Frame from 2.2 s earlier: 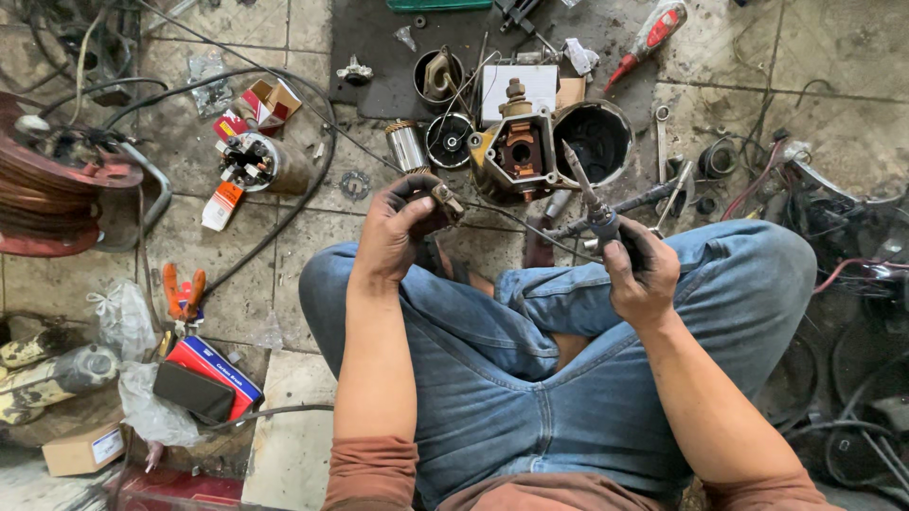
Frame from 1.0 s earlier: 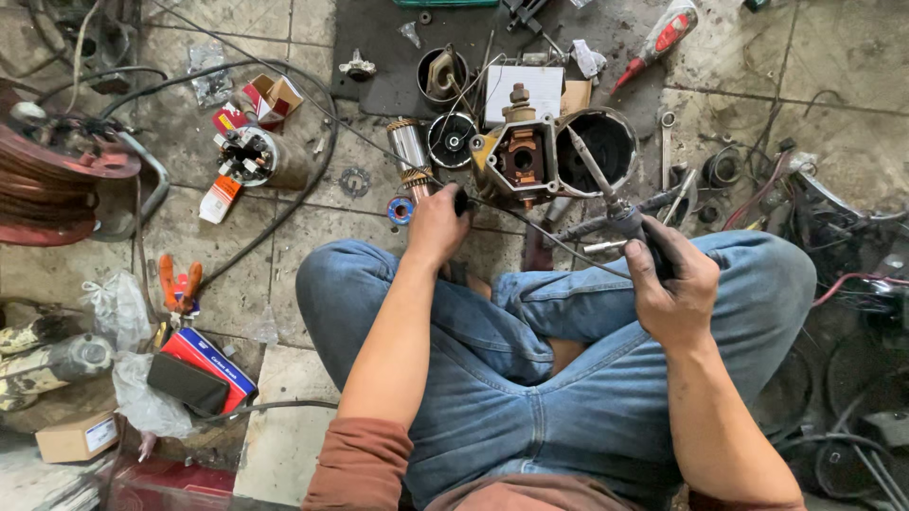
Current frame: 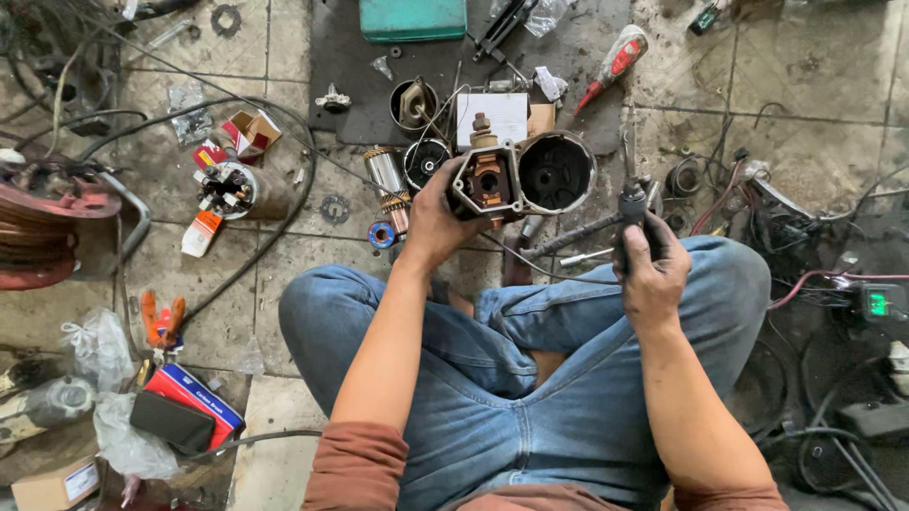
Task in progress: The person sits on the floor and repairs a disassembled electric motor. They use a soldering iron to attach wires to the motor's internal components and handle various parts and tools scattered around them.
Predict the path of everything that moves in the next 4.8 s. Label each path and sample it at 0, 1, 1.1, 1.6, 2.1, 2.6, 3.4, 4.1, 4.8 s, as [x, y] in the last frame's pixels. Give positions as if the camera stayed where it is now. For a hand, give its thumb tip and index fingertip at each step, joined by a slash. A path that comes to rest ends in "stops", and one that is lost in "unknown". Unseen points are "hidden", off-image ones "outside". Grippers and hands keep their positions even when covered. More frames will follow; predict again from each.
metal starter motor housing: [514, 177] [525, 168] [527, 167] [508, 191] [508, 186] [479, 166] [497, 196] stops
soldering iron with dark blue handle: [631, 204] [646, 138] [650, 158] [584, 223] [562, 235] [595, 219] [662, 243] [631, 233] [627, 230]
left hand: [497, 221]/[469, 158] [496, 220]/[477, 145] [485, 223]/[482, 151] [470, 207]/[479, 163] [550, 238]/[472, 168] [439, 187]/[428, 139] [477, 181]/[477, 153] [484, 178]/[480, 151] [497, 184]/[482, 148]
right hand: [632, 228]/[628, 214] [594, 173]/[612, 169] [599, 189]/[617, 190] [542, 239]/[539, 252] [526, 249]/[524, 257] [591, 236]/[573, 240] [680, 260]/[681, 241] [645, 249]/[650, 224] [640, 246]/[645, 224]

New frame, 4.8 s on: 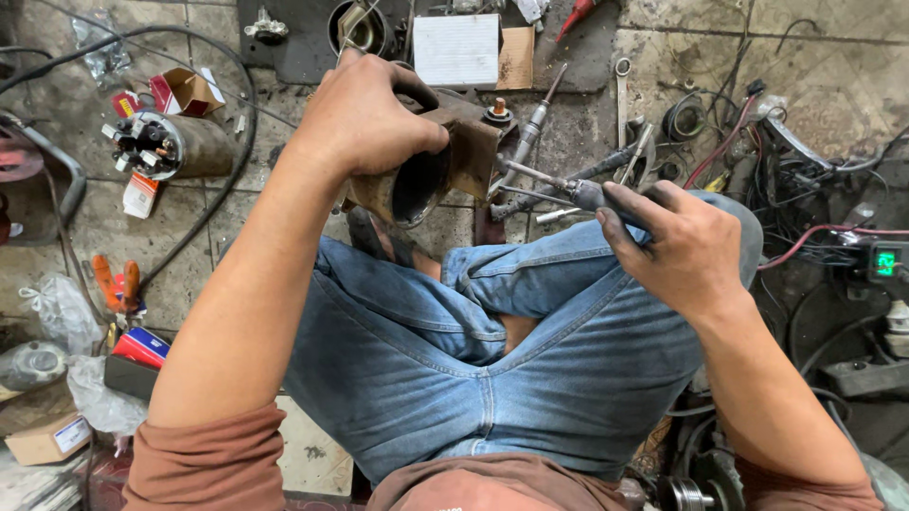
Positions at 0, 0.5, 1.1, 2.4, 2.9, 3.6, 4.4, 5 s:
metal starter motor housing: [430, 153] [435, 155] [433, 155] [439, 160] [440, 161] [435, 160] [430, 158] [391, 150]
soldering iron with dark blue handle: [588, 194] [590, 196] [589, 196] [594, 198] [590, 198] [604, 199] [717, 124] [686, 117]
left hand: [434, 140]/[418, 93] [439, 144]/[420, 94] [433, 144]/[418, 92] [441, 149]/[427, 98] [439, 148]/[428, 97] [432, 147]/[419, 94] [421, 146]/[417, 94] [342, 188]/[340, 129]
right hand: [602, 214]/[610, 187] [605, 216]/[612, 188] [603, 214]/[611, 189] [605, 218]/[616, 194] [601, 220]/[612, 197] [613, 216]/[627, 193] [721, 154]/[726, 141] [686, 155]/[707, 135]

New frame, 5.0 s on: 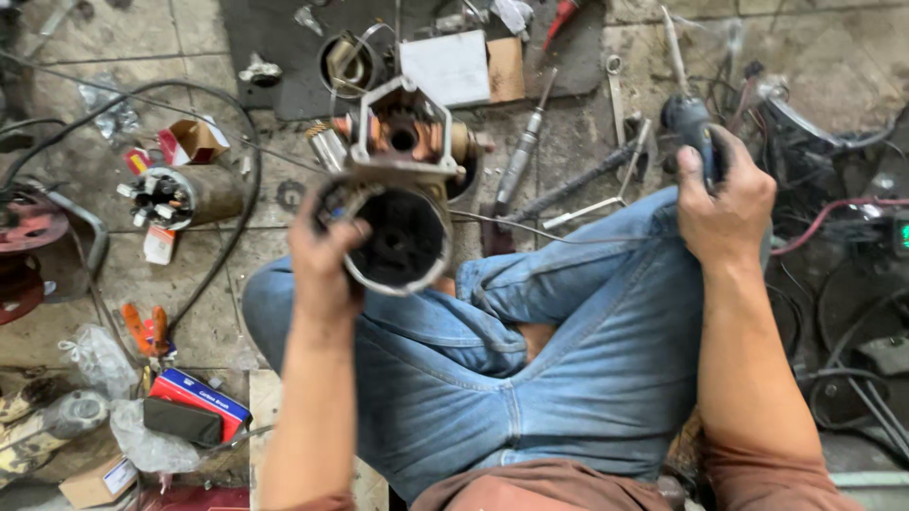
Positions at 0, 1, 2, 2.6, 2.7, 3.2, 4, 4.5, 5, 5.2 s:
metal starter motor housing: [401, 185] [407, 367] [415, 373] [448, 198] [452, 194] [447, 197] [427, 169] stops
soldering iron with dark blue handle: [687, 116] [659, 119] [625, 50] [608, 80] [607, 71] [596, 79] stops
left hand: [358, 228]/[349, 170] [372, 420]/[364, 352] [368, 423]/[370, 344] [414, 241]/[405, 193] [415, 237]/[403, 188] [414, 230]/[405, 197] [439, 230]/[409, 152] [447, 220]/[430, 141] [457, 213]/[430, 143] [454, 209]/[428, 141]
right hand: [691, 154]/[711, 132] [649, 167]/[670, 142] [605, 74]/[619, 62] [591, 76]/[622, 61] [581, 59]/[589, 44] [542, 115]/[483, 116] [482, 171]/[497, 124] [477, 177]/[487, 126] [473, 181]/[480, 132] [470, 179]/[476, 131]

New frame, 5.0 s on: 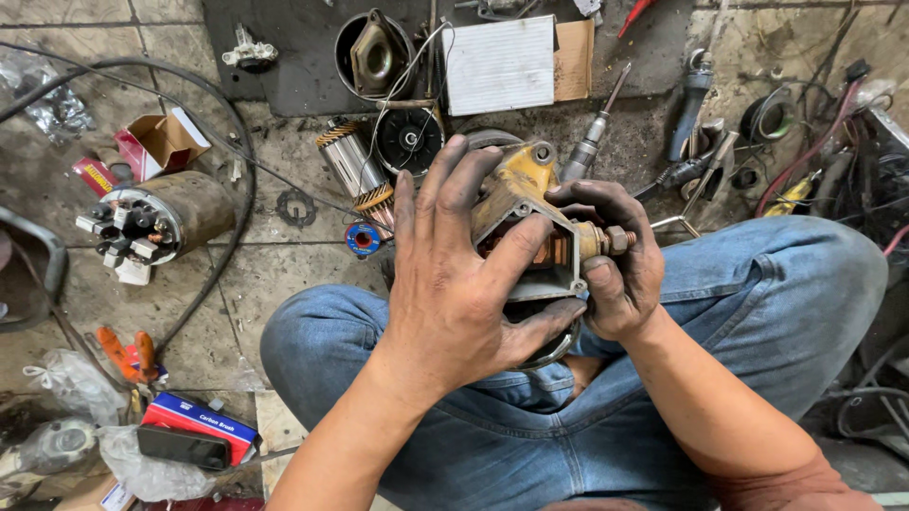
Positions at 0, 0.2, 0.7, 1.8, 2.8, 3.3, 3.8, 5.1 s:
metal starter motor housing: [528, 248] [529, 251] [524, 250] [547, 245] [522, 265] [529, 257] [518, 245] [514, 237]
left hand: [571, 309]/[546, 225] [566, 303]/[545, 222] [531, 281]/[503, 244] [535, 226]/[524, 207] [429, 310]/[427, 297] [525, 257]/[478, 210] [496, 248]/[452, 201] [487, 248]/[450, 187]
right hand: [593, 267]/[590, 186] [592, 267]/[587, 186] [584, 270]/[579, 187] [576, 263]/[570, 200] [591, 270]/[579, 193] [608, 191]/[594, 169] [582, 142]/[570, 136] [566, 135]/[557, 132]

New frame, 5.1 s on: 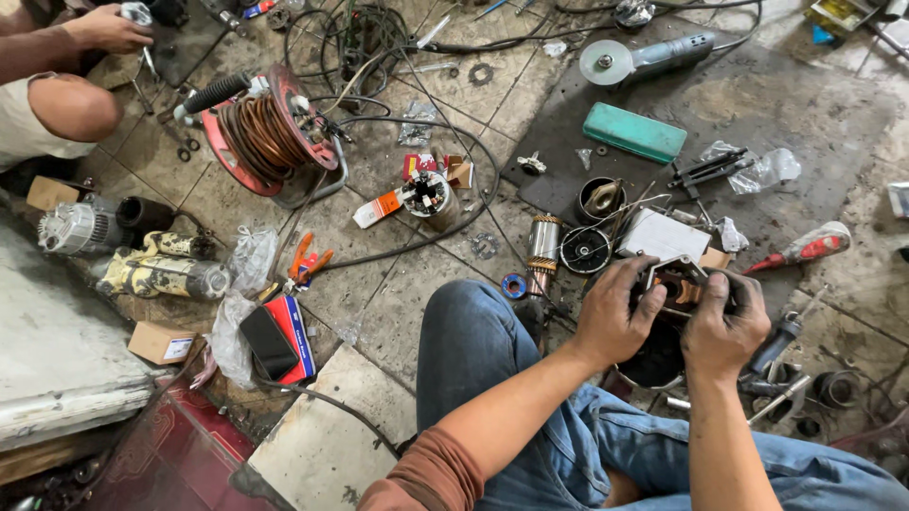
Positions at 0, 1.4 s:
left hand: [664, 291]/[653, 259] [302, 82]/[252, 52]

